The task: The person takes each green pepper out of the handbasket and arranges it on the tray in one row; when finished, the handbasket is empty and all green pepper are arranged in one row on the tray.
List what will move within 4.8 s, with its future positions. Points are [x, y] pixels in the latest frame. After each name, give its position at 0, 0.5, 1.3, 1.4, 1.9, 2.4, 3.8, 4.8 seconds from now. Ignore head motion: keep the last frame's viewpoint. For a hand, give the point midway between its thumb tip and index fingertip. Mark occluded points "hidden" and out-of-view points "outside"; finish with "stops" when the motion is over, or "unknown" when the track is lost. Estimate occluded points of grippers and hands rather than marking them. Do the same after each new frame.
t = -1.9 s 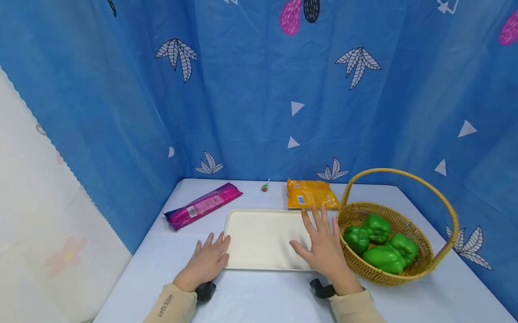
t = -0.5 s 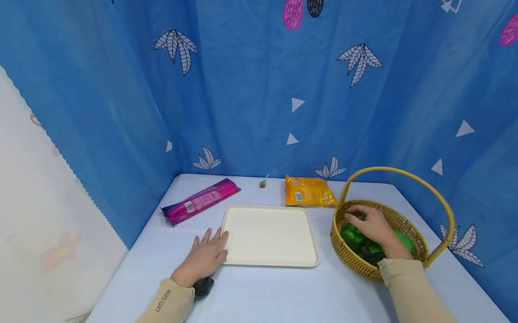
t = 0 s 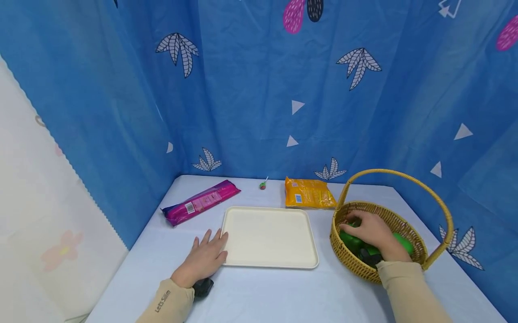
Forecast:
right hand: [344, 225] [349, 223] [346, 222] [345, 224] [353, 219] [350, 221] [348, 226] [350, 218]

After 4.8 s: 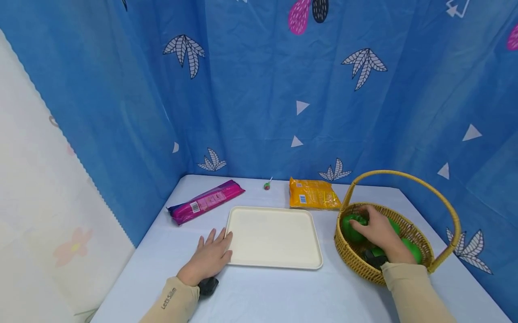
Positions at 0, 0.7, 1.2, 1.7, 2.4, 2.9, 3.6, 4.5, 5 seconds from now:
green bell pepper: [353, 228] [353, 224] [353, 224] [356, 218] [341, 209] [262, 208] [236, 208] [239, 208] [241, 208]
right hand: [355, 219] [358, 222] [354, 225] [358, 219] [340, 211] [259, 211] [231, 210] [234, 210] [254, 197]

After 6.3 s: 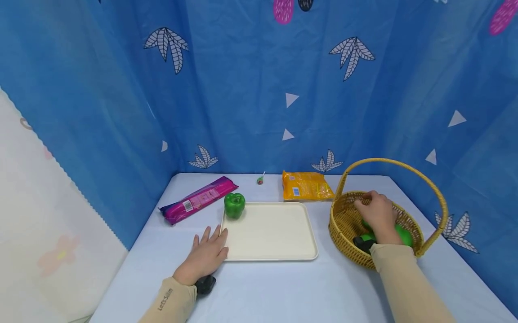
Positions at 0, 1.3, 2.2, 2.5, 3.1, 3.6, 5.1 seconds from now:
green bell pepper: hidden [351, 213] [348, 213] [345, 213] [345, 214] [350, 205] [257, 205]
right hand: [364, 200] [352, 204] [356, 201] [349, 202] [343, 204] [351, 195] [253, 204]

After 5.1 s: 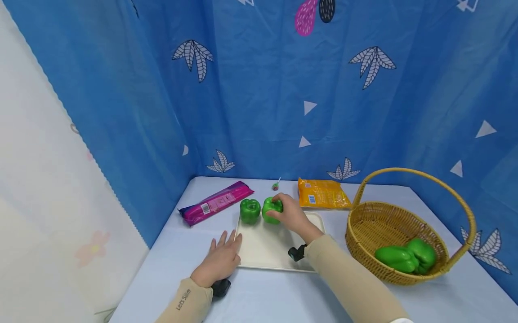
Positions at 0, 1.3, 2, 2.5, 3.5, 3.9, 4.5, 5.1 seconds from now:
green bell pepper: [397, 258] [397, 258] [397, 258] [397, 258] [399, 252] [392, 247] [390, 249] [387, 245]
right hand: [269, 208] [283, 199] [385, 196] [380, 210] [372, 229] [374, 227] [374, 234] [377, 225]

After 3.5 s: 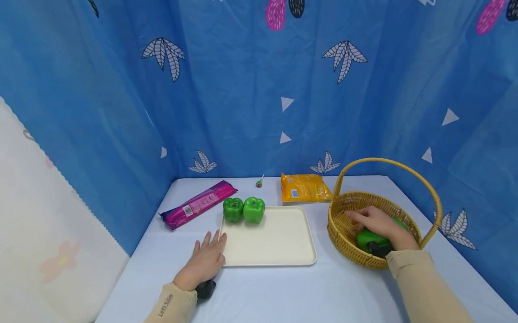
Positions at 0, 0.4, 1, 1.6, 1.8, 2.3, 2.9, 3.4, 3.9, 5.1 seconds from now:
green bell pepper: [372, 240] [366, 236] [365, 238] [362, 233] [362, 232] [357, 220] [356, 217] [356, 218] [358, 210] [279, 209]
right hand: [351, 220] [353, 217] [353, 224] [356, 215] [356, 212] [360, 204] [353, 208] [354, 209] [357, 202] [275, 204]

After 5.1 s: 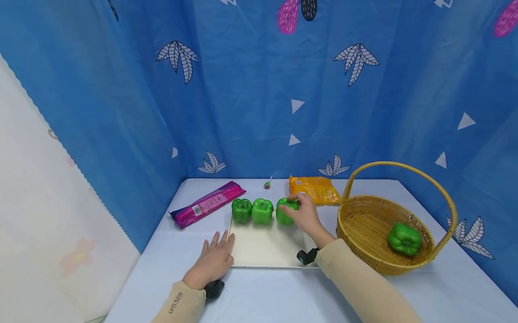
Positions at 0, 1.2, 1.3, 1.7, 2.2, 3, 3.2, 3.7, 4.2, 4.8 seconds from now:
green bell pepper: [405, 239] [405, 239] [405, 239] [405, 239] [405, 239] [395, 243] [384, 231] [373, 226] [366, 222] [370, 220]
right hand: [283, 205] [281, 204] [283, 202] [321, 191] [394, 205] [386, 226] [380, 219] [373, 217] [370, 214] [378, 210]

